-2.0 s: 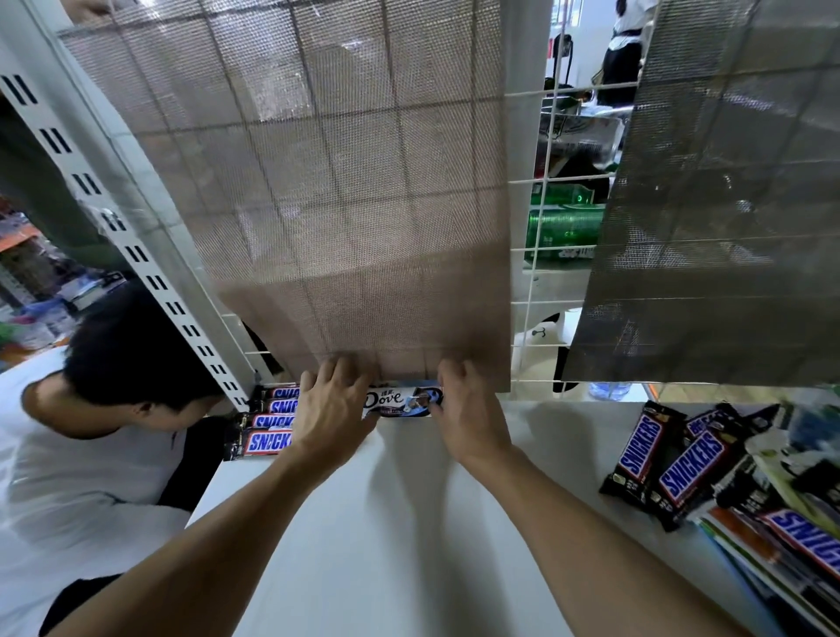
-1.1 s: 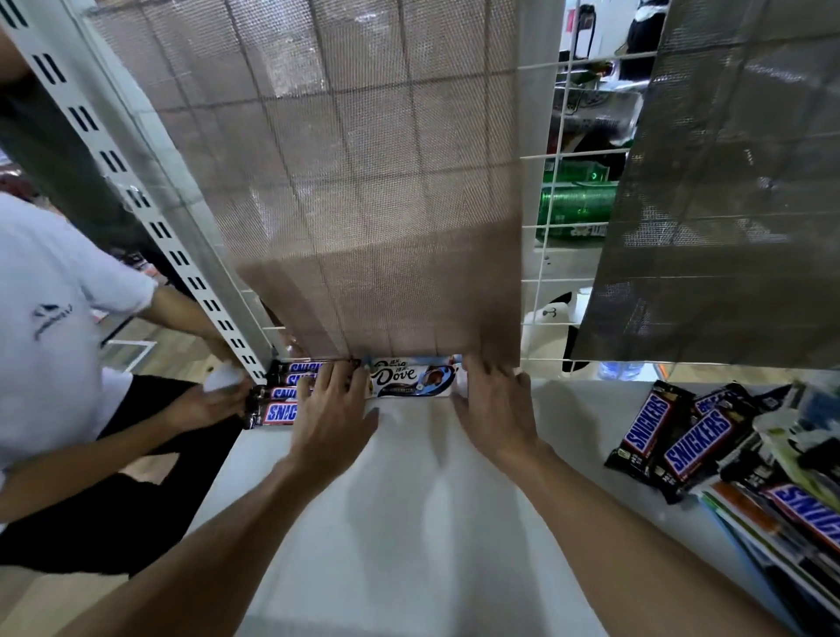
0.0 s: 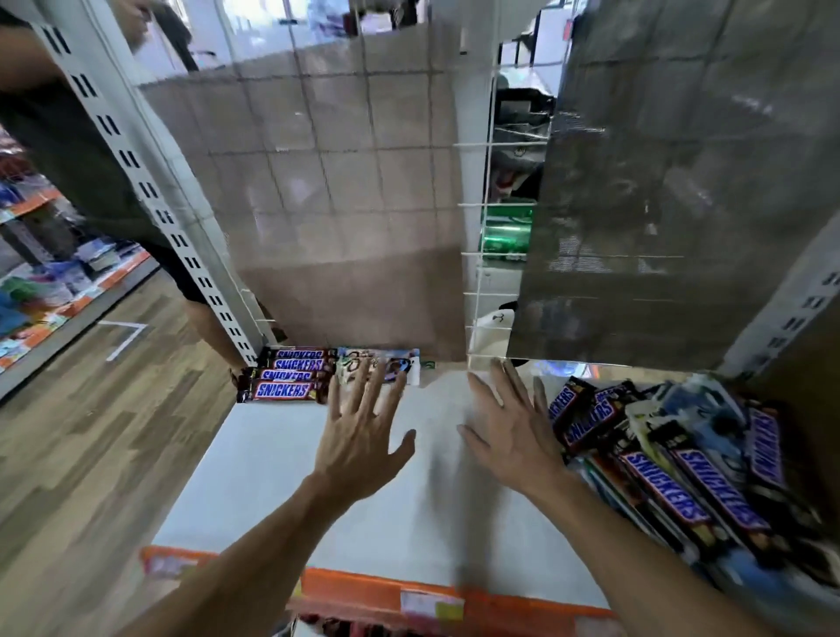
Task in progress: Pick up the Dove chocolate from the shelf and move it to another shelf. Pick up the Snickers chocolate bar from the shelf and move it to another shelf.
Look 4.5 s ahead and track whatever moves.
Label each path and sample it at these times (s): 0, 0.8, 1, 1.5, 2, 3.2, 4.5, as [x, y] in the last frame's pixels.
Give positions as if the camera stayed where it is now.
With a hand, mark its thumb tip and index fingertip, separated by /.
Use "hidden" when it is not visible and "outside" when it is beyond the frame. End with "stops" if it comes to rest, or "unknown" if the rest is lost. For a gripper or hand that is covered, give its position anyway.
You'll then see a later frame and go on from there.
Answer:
Snickers bar: [664, 487] [664, 487] [664, 487] [664, 487] [649, 502] [444, 488] [429, 524]
Snickers bar: [719, 489] [719, 489] [719, 489] [719, 489] [724, 487] [565, 519] [545, 511]
left hand: [413, 431]/[398, 375] [573, 513]/[558, 435] [627, 520]/[613, 442] [661, 509]/[679, 447] [609, 520]/[638, 469] [431, 546]/[416, 520] [392, 557]/[381, 531]
right hand: [462, 423]/[474, 376] [709, 506]/[726, 457] [763, 530]/[785, 483] [757, 560]/[770, 523] [720, 558]/[763, 521] [589, 575]/[599, 543] [573, 543]/[582, 514]

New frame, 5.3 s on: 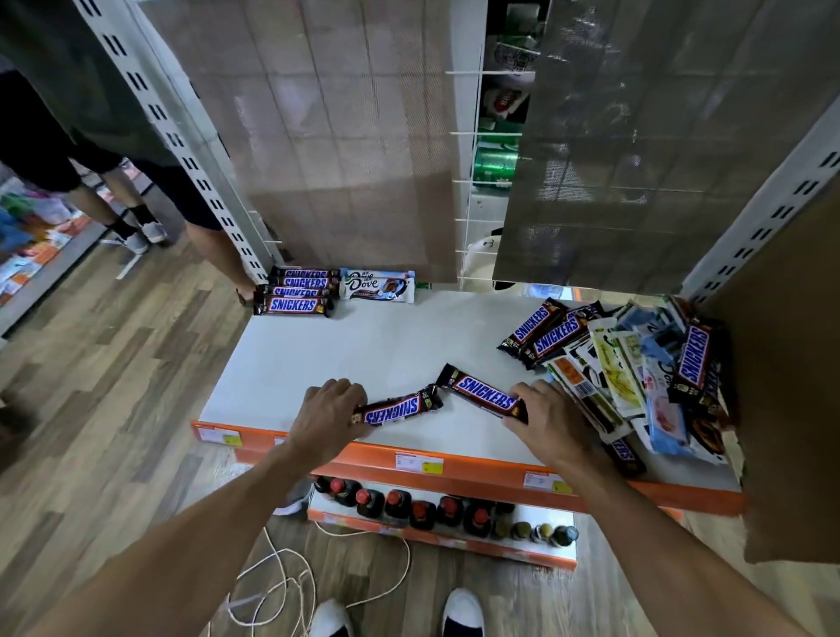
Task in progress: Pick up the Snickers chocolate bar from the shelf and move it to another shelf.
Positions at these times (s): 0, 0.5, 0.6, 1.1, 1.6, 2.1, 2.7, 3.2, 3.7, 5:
Snickers bar: [395, 410] [357, 398] [351, 395] [349, 393] [340, 391] [322, 387] [345, 392] [335, 389] [292, 355] [293, 312]
Snickers bar: [484, 394] [453, 388] [447, 385] [444, 386] [436, 381] [420, 375] [442, 385] [436, 385] [386, 367] [286, 324]
left hand: [370, 430]/[358, 409] [323, 415]/[322, 391] [318, 411]/[318, 388] [317, 406]/[316, 382] [309, 404]/[305, 383] [296, 390]/[304, 381] [319, 401]/[334, 368] [309, 406]/[309, 376] [270, 364]/[263, 349] [247, 330]/[252, 293]
right hand: [500, 417]/[511, 394] [469, 419]/[481, 395] [464, 416]/[474, 394] [466, 411]/[470, 391] [462, 407]/[462, 385] [442, 400]/[447, 383] [466, 409]/[471, 391] [459, 410]/[463, 388] [405, 391]/[411, 368] [313, 331]/[309, 320]

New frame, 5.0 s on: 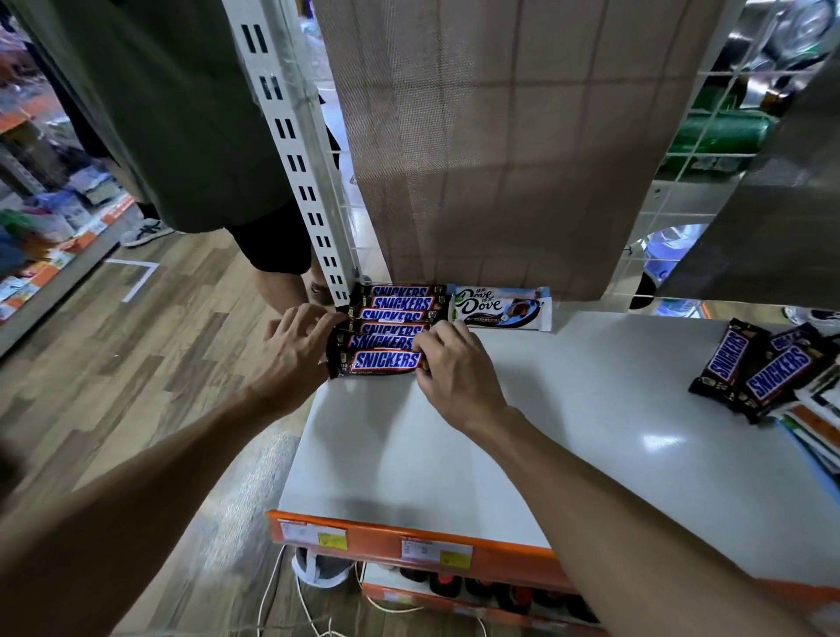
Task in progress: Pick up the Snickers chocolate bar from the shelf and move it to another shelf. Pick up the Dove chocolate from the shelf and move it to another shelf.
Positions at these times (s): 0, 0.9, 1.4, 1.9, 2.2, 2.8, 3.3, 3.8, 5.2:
white and brown Dove chocolate bar: [814, 433] [814, 433] [814, 433] [814, 433] [814, 433] outside [818, 493] [756, 515] [594, 471]
blue and pink Dove chocolate bar: outside outside outside outside outside outside outside outside [768, 490]
left hand: [328, 368]/[338, 317] [362, 384]/[351, 327] [551, 415]/[527, 332] outside/[790, 380] outside outside [784, 531]/outside [737, 546]/[786, 508] [584, 497]/[574, 453]
right hand: [424, 368]/[421, 354] [413, 384]/[428, 330] [637, 424]/[651, 333] outside outside outside outside outside [803, 523]/[811, 491]

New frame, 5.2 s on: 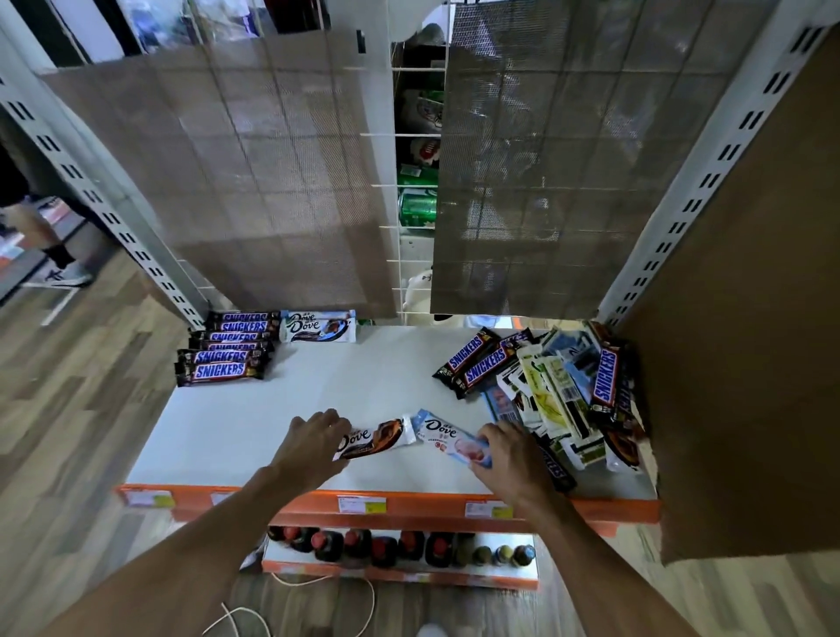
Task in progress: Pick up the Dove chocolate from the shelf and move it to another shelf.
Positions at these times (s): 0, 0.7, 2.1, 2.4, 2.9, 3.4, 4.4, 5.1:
white and brown Dove chocolate bar: [371, 440] [359, 441] [339, 415] [334, 394] [329, 354] [322, 333] [306, 328] hidden
blue and pink Dove chocolate bar: [454, 440] [450, 440] [431, 424] [417, 416] [374, 391] [341, 358] [308, 344] [311, 344]
left hand: [347, 456]/[348, 428] [308, 494]/[317, 445] [306, 446]/[305, 418] [303, 414]/[302, 389] [297, 366]/[298, 342] [292, 348]/[289, 324] [281, 359]/[276, 327] [330, 379]/[317, 331]
right hand: [468, 458]/[479, 438] [472, 472]/[480, 443] [457, 450]/[457, 420] [443, 439]/[441, 413] [405, 401]/[397, 379] [369, 364]/[365, 348] [331, 356]/[330, 330] [380, 388]/[396, 344]

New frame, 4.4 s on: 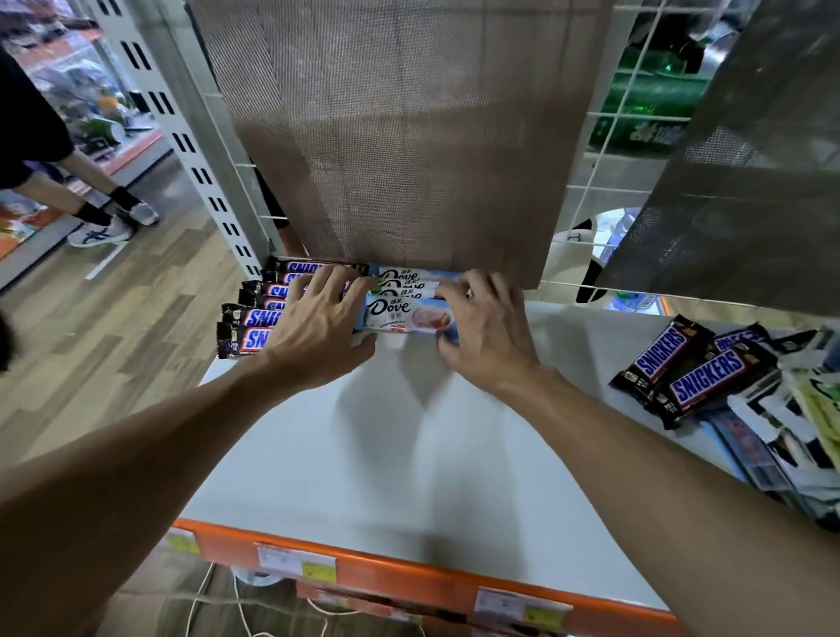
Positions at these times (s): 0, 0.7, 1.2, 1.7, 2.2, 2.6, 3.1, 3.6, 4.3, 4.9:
yellow Dove chocolate bar: outside outside outside outside outside outside outside outside outside [832, 480]
left hand: [372, 333]/[367, 283] [490, 373]/[463, 285] outside/[824, 172] outside outside outside outside [774, 538]/outside [725, 532]/[821, 475] [743, 527]/[812, 469]
right hand: [443, 335]/[443, 296] [577, 399]/[596, 323] outside outside outside outside outside outside outside outside

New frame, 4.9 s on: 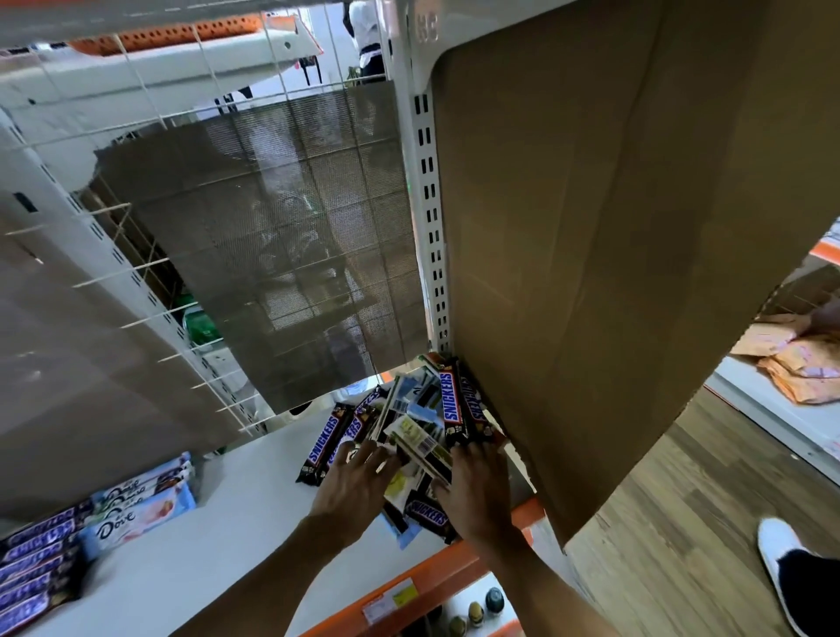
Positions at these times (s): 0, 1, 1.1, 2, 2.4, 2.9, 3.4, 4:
yellow Dove chocolate bar: [392, 478] [233, 604] [228, 609] [223, 612] [217, 619] [176, 619] [162, 566] [142, 527]
yellow Dove chocolate bar: [424, 449] [326, 540] [324, 541] [330, 522] [325, 524] [315, 539] [253, 569] [170, 542]
left hand: [373, 530]/[393, 473] outside/[222, 620] outside/[209, 630] outside outside outside [137, 608]/[120, 577] [115, 560]/[102, 531]
right hand: [430, 510]/[453, 469] [340, 566]/[347, 526] [344, 577]/[351, 537] [348, 533]/[356, 527] [333, 557]/[343, 518] [344, 562]/[328, 529] [287, 571]/[266, 549] [203, 544]/[182, 520]

